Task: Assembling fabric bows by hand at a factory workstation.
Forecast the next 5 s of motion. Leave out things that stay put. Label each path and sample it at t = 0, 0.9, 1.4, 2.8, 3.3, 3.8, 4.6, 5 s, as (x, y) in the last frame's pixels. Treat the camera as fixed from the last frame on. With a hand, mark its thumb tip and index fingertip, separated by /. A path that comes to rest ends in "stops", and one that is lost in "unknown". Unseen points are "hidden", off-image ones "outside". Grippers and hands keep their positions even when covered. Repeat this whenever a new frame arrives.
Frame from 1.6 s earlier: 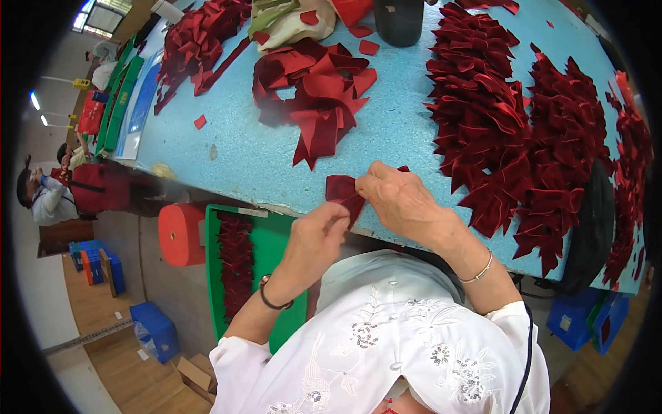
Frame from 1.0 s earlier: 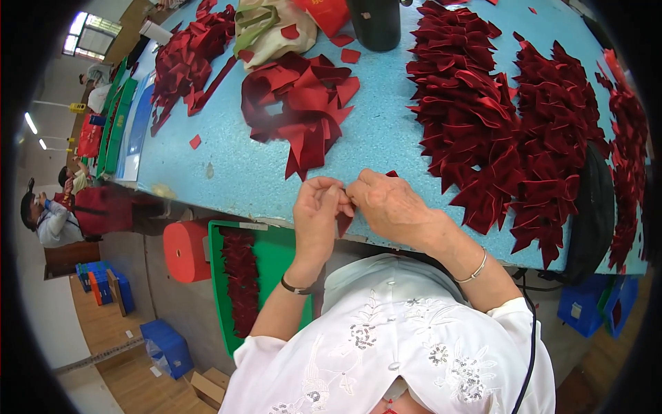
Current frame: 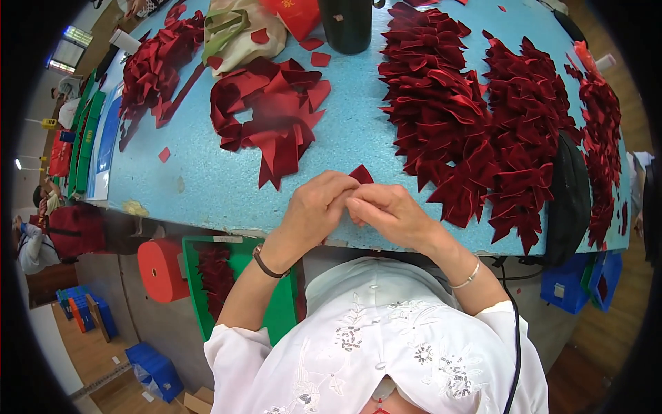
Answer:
dark red velvet ribbon bow: (354, 186) (355, 197) (355, 195) (351, 199) (353, 198) (350, 206) (348, 197) (356, 198)
left hand: (352, 196)/(355, 188) (348, 205)/(354, 187) (346, 201)/(352, 187) (358, 208)/(350, 184) (359, 217)/(358, 195) (354, 222)/(356, 196) (335, 200)/(335, 189) (344, 203)/(343, 196)
right hand: (356, 205)/(356, 213) (390, 225)/(393, 210) (375, 226)/(376, 213) (366, 175)/(373, 174) (378, 158)/(385, 161) (345, 158)/(359, 164) (350, 161)/(351, 157) (392, 163)/(389, 174)

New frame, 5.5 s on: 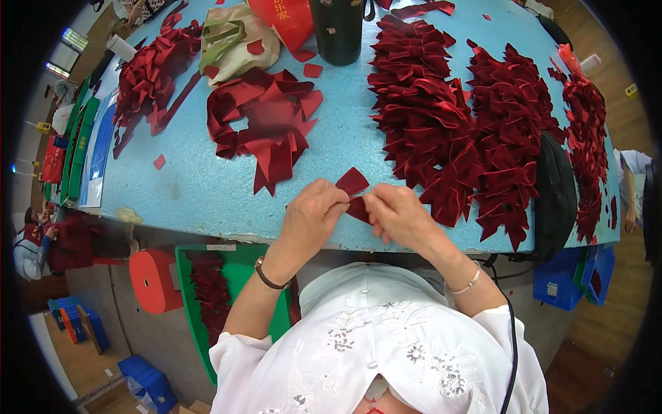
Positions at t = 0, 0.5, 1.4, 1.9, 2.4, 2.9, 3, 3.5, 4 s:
dark red velvet ribbon bow: (351, 197) (346, 196) (340, 198) (346, 197) (345, 195) (330, 201) (329, 202) (354, 227) (356, 230)
left hand: (343, 204)/(343, 199) (334, 206)/(335, 196) (330, 211)/(332, 205) (332, 215)/(337, 204) (335, 215)/(340, 196) (320, 217)/(315, 188) (323, 218)/(314, 188) (355, 242)/(354, 212) (352, 235)/(355, 220)
right hand: (366, 196)/(368, 209) (359, 202)/(361, 197) (351, 192)/(361, 192) (392, 181)/(394, 185) (387, 205)/(392, 205) (379, 217)/(383, 214) (381, 218)/(385, 210) (366, 231)/(366, 214) (367, 227)/(364, 221)

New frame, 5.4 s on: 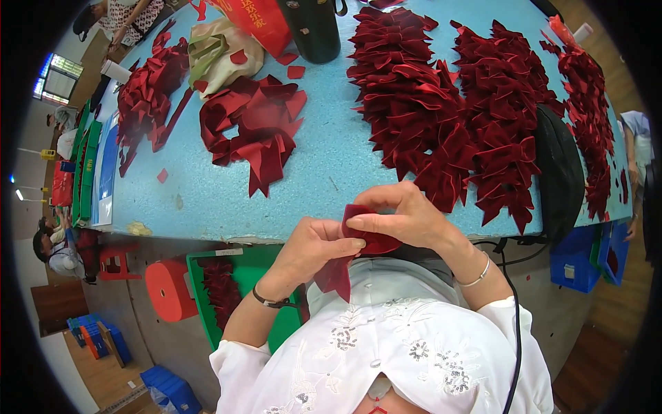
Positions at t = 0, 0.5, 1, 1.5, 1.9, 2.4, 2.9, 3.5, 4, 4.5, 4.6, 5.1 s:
dark red velvet ribbon bow: (357, 240) (351, 242) (354, 234) (351, 235) (348, 230) (347, 234) (348, 221) (356, 216) (310, 189) (318, 190) (321, 191) (339, 197)
left hand: (359, 242)/(357, 246) (354, 252)/(352, 250) (361, 238)/(360, 241) (354, 233)/(349, 243) (352, 229)/(352, 228) (350, 224)/(352, 206) (352, 214)/(354, 206) (359, 199)/(359, 194) (298, 165)/(295, 154) (295, 185)/(290, 170) (293, 186)/(287, 170) (316, 177)/(307, 175)
right hand: (358, 215)/(357, 214) (343, 205)/(341, 209) (355, 196)/(354, 197) (344, 204)/(346, 200) (339, 199)/(347, 200) (337, 200)/(343, 201) (345, 188)/(347, 193) (354, 179)/(358, 181) (357, 152)/(355, 141) (317, 202)/(313, 185) (317, 202)/(313, 184) (331, 198)/(320, 180)

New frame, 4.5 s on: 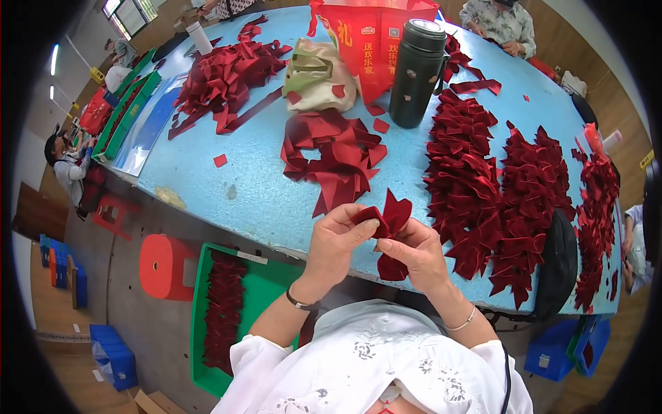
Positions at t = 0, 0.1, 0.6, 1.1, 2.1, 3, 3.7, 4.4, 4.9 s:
dark red velvet ribbon bow: (387, 232) (388, 234) (398, 243) (400, 247) (411, 250) (418, 250) (411, 257) stops
left hand: (372, 222)/(368, 209) (368, 222)/(365, 208) (383, 221)/(376, 216) (389, 224)/(384, 214) (397, 232)/(393, 224) (399, 227)/(395, 230) (396, 239)/(396, 235) (393, 231)/(394, 233) (407, 266)/(412, 248)
right hand: (384, 241)/(381, 227) (384, 241)/(380, 226) (393, 242)/(386, 225) (397, 234)/(387, 220) (406, 243)/(399, 232) (406, 247)/(400, 239) (406, 256)/(401, 252) (402, 263)/(400, 265) (395, 272)/(394, 265)

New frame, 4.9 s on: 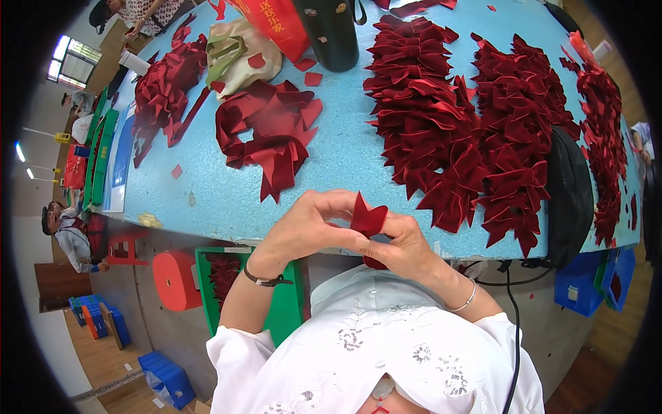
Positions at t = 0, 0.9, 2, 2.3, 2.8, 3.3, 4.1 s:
dark red velvet ribbon bow: (369, 228) (373, 225) (401, 185) (402, 180) (398, 193) (398, 176) (370, 199)
left hand: (363, 237)/(368, 213) (363, 201)/(365, 189) (331, 162)/(336, 153) (371, 226)/(377, 219) (360, 208)/(361, 208) (353, 214)/(353, 202) (347, 198)/(352, 189)
right hand: (353, 245)/(352, 236) (357, 233)/(353, 230) (398, 175)/(391, 175) (404, 167)/(395, 172) (401, 174)/(397, 172) (405, 170)/(402, 171) (396, 197)/(388, 182)

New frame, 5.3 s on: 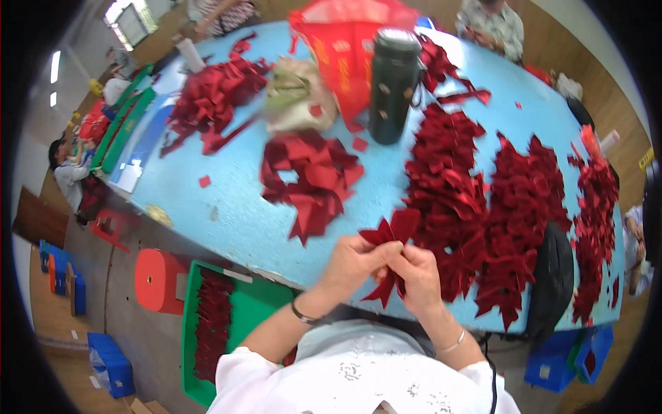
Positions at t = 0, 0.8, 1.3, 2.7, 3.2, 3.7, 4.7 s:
dark red velvet ribbon bow: (391, 252) (397, 275) (402, 289) (381, 296) (380, 296) (394, 294) (370, 271)
left hand: (395, 246)/(395, 253) (394, 253)/(394, 262) (314, 214)/(314, 206) (369, 250)/(373, 245) (388, 273)/(393, 259) (386, 249)/(385, 228) (368, 234)/(371, 215)
right hand: (389, 250)/(383, 265) (399, 262)/(403, 284) (404, 270)/(397, 286) (378, 292)/(369, 303) (372, 298)/(368, 308) (389, 293)/(383, 302) (378, 280)/(383, 284)

